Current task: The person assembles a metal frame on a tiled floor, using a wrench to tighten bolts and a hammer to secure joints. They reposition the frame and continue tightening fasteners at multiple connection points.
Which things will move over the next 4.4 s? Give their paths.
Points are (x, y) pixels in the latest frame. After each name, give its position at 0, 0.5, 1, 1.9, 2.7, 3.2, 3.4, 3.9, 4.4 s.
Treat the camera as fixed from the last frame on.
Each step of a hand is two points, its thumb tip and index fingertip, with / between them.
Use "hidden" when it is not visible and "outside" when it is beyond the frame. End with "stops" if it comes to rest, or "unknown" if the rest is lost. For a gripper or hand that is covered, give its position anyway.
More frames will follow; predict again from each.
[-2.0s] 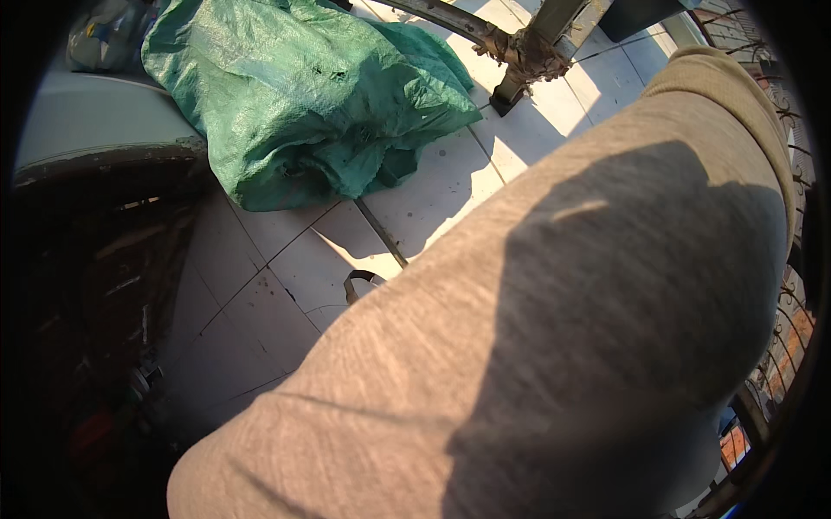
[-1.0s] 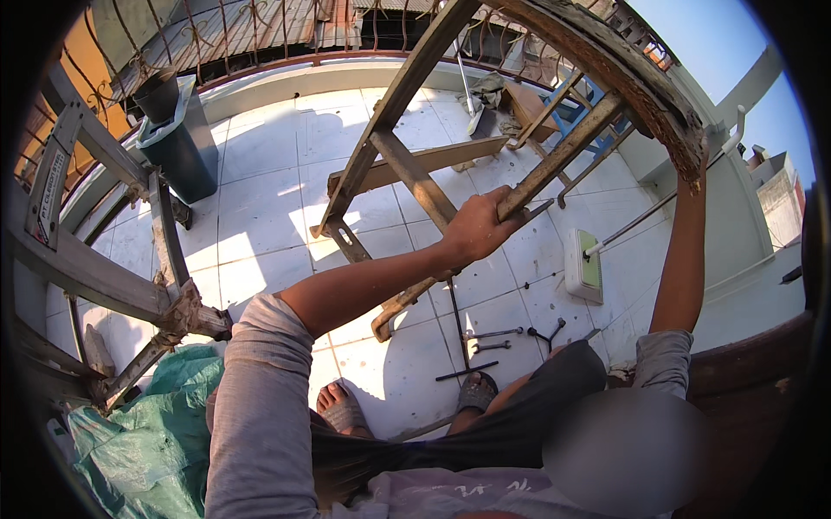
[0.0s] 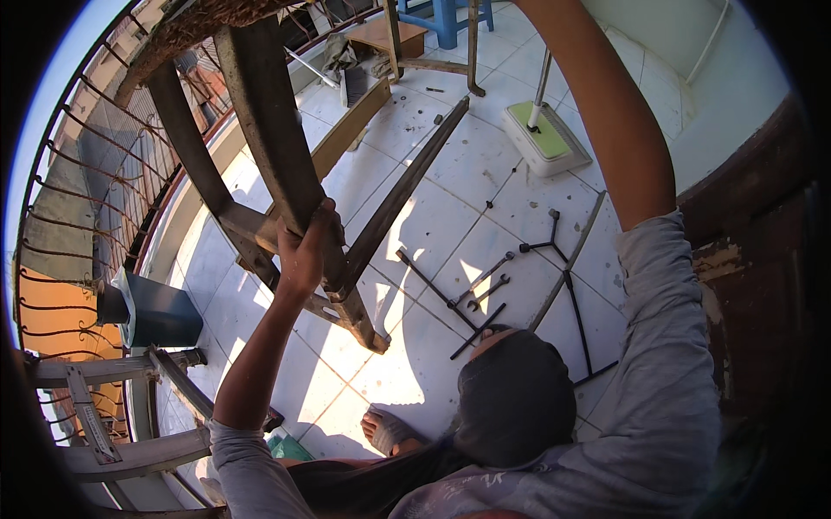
metal table frame with worn wooden top: (266, 223) (236, 218) (219, 268) (251, 256) (252, 262) (259, 250) (256, 250) (251, 255) (250, 260)
long silver offset ring wrench: hidden (448, 245) (408, 249) (385, 321) (356, 322) (308, 363) (311, 332) (407, 319) (369, 288)
left hand: (319, 204)/(325, 213) (286, 246)/(290, 246) (286, 260)/(288, 255) (312, 302)/(322, 294) (310, 309)/(317, 298) (316, 292)/(319, 298) (320, 293)/(328, 295) (309, 303)/(316, 280) (310, 307)/(313, 275)
right hand: outside (461, 264)/(456, 287) (429, 275)/(424, 283) (395, 318)/(395, 313) (352, 325)/(358, 337) (306, 355)/(308, 382) (314, 294)/(304, 315) (408, 321)/(414, 330) (376, 278)/(388, 271)

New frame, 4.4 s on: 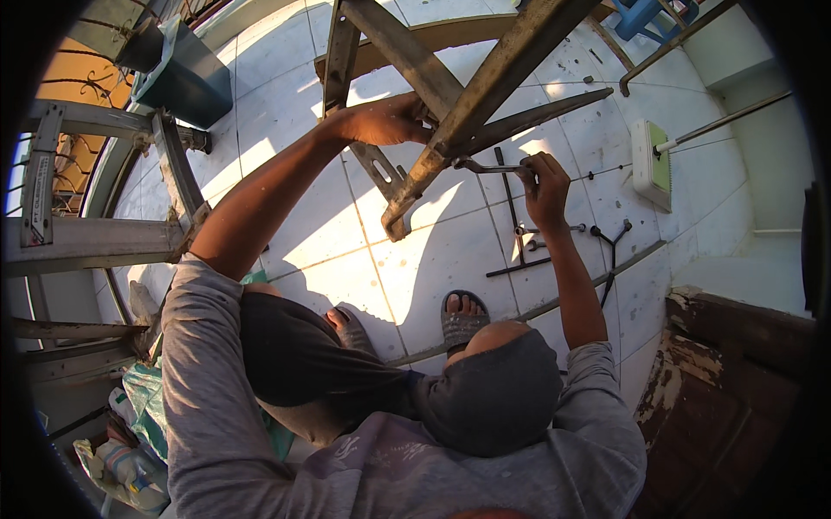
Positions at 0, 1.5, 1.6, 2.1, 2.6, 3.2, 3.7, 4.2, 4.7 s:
metal table frame with worn wooden top: (405, 54) (423, 61) (412, 58) (427, 66) (429, 73) (423, 75) (423, 76) (440, 77) (450, 91)
long silver offset ring wrench: (496, 169) (520, 144) (516, 147) (500, 175) (499, 205) (502, 164) (446, 195) (471, 190) (428, 204)
left hand: (440, 144)/(459, 116) (440, 143)/(452, 150) (434, 140)/(443, 150) (447, 143)/(454, 147) (439, 149)/(447, 144) (440, 144)/(449, 142) (433, 147)/(426, 154) (412, 164)/(414, 160) (399, 180)/(416, 163)
right hand: (513, 165)/(525, 168) (571, 112)/(555, 136) (557, 114)/(550, 158) (520, 178)/(539, 191) (519, 211)/(521, 204) (531, 159)/(537, 151) (442, 200)/(433, 221) (467, 193)/(459, 216) (426, 210)/(383, 242)

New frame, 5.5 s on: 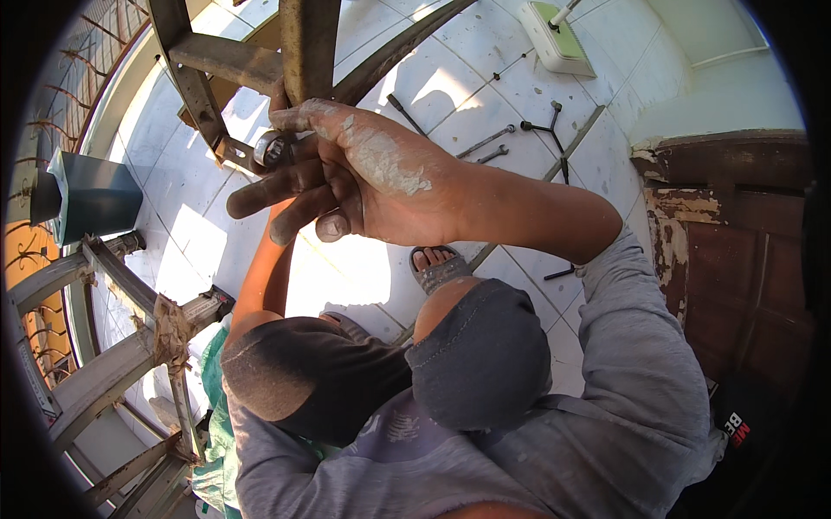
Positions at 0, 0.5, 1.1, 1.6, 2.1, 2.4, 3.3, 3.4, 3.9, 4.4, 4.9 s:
metal table frame with worn wooden top: (234, 60) (196, 58) (238, 60) (237, 61) (269, 48) (285, 48) (332, 30) (329, 27) (302, 47) (287, 43) (240, 61)
long silver offset ring wrench: (273, 149) (343, 135) (374, 131) (315, 198) (334, 215) (391, 17) (536, 252) (541, 255) (453, 222) (442, 219) (669, 81)
left hand: (335, 94)/(299, 80) (326, 129)/(280, 91) (346, 164)/(279, 112) (346, 167)/(298, 101) (359, 169)/(340, 123) (334, 152)/(331, 120) (331, 141)/(333, 122) (327, 140)/(330, 122) (254, 148)/(257, 141) (330, 168)/(329, 171) (235, 130)/(225, 119)
right hand: (292, 95)/(262, 165) (256, 130)/(274, 90) (383, 112)/(382, 137) (290, 248)/(297, 248) (332, 221)/(330, 257) (409, 13)/(448, 49) (527, 233)/(537, 254) (527, 233)/(536, 258) (461, 229)/(457, 249) (454, 223)/(450, 230) (613, 59)/(622, 67)

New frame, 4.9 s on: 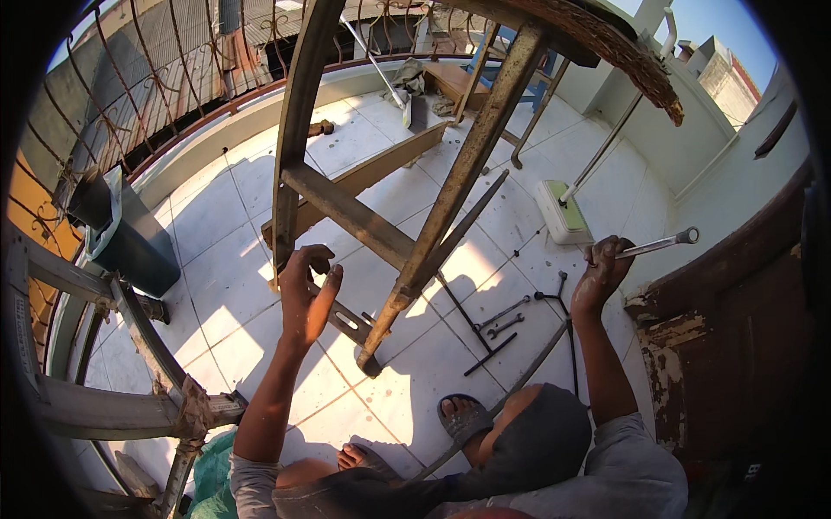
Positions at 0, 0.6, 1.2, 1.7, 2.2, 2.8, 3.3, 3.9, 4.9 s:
metal table frame with worn wooden top: (353, 215) (370, 195) (374, 123) (329, 126) (323, 171) (355, 204) (358, 192) (346, 163) (356, 164)
long silver offset ring wrench: (643, 248) (657, 177) (649, 18) (497, 247) (480, 267) (477, 284) (484, 269) (495, 288) (685, 281)
left hand: (338, 272)/(329, 258) (471, 161)/(466, 188) (439, 146)/(431, 181) (461, 167)/(445, 192) (461, 179)/(445, 199) (466, 181)/(442, 199) (461, 178)/(445, 196) (455, 176)/(444, 195) (454, 179)/(435, 193)
right hand: (607, 244)/(613, 246) (606, 52)/(647, 45) (614, 46)/(647, 50) (494, 259)/(476, 268) (475, 280)/(458, 284) (475, 294)/(457, 299) (480, 277)/(468, 292) (490, 300)/(479, 315) (682, 293)/(666, 294)

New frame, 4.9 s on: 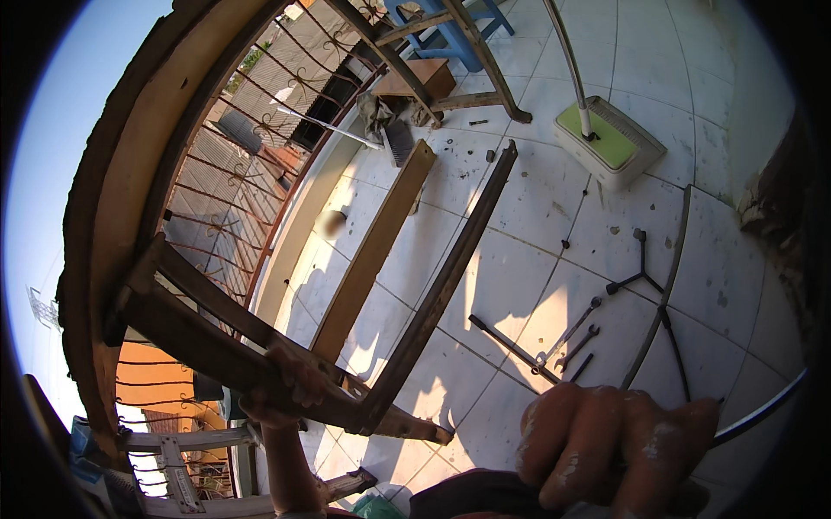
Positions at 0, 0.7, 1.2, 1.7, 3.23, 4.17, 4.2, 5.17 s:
metal table frame with worn wooden top: (260, 357) (247, 348) (244, 381) (278, 381) (297, 384) (373, 337) (373, 337) (410, 262)
long silver offset ring wrench: (747, 422) (595, 315) (491, 301) (475, 298) (339, 337) (466, 396) (464, 396) (457, 257)
left hand: (251, 393)/(284, 377) (256, 391)/(291, 376) (242, 426)/(276, 405) (240, 436)/(272, 412) (303, 369)/(309, 361) (406, 419)/(409, 405) (405, 420)/(409, 406) (319, 361)/(339, 345)
right hand: (690, 495)/(638, 492) (612, 384)/(522, 355) (478, 328)/(465, 349) (475, 314)/(463, 343) (341, 373)/(362, 355) (471, 392)/(462, 384) (469, 392)/(459, 384) (461, 292)/(461, 274)

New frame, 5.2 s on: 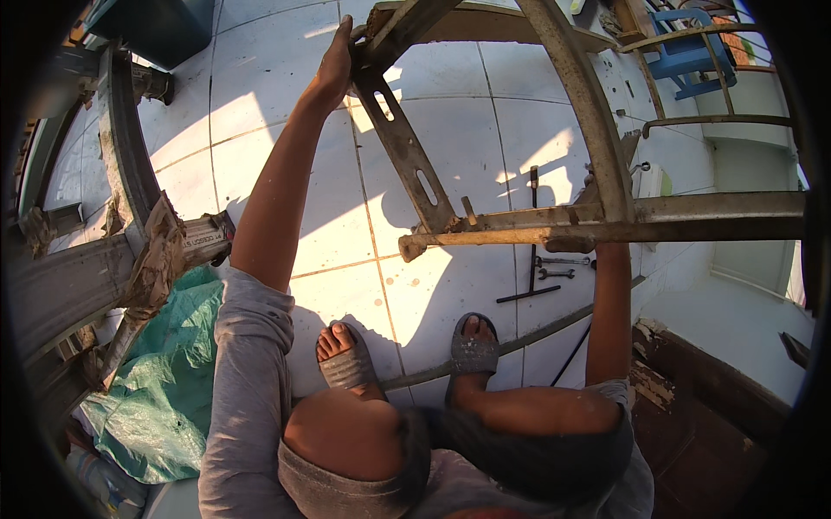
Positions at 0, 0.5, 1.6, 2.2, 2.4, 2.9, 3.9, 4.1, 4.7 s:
metal table frame with worn wooden top: (584, 101) (542, 91) (492, 127) (507, 101) (544, 102) (540, 81) (570, 170) stops
long silver offset ring wrench: (636, 170) (632, 174) (632, 274) (588, 289) (576, 293) (552, 301) (617, 285) (590, 323) (561, 504)
left hand: (345, 21)/(376, 31) (341, 35)/(367, 45) outside outside/(577, 5) (636, 24)/(611, 33) (644, 27)/(614, 34) outside outside unknown
right hand: (607, 180)/(599, 161) (588, 184)/(601, 167) (635, 265)/(616, 252) (642, 205)/(623, 192) (650, 217)/(635, 201) (542, 304)/(542, 312) (604, 278)/(604, 276) (593, 318)/(591, 325) (573, 478)/(548, 500)

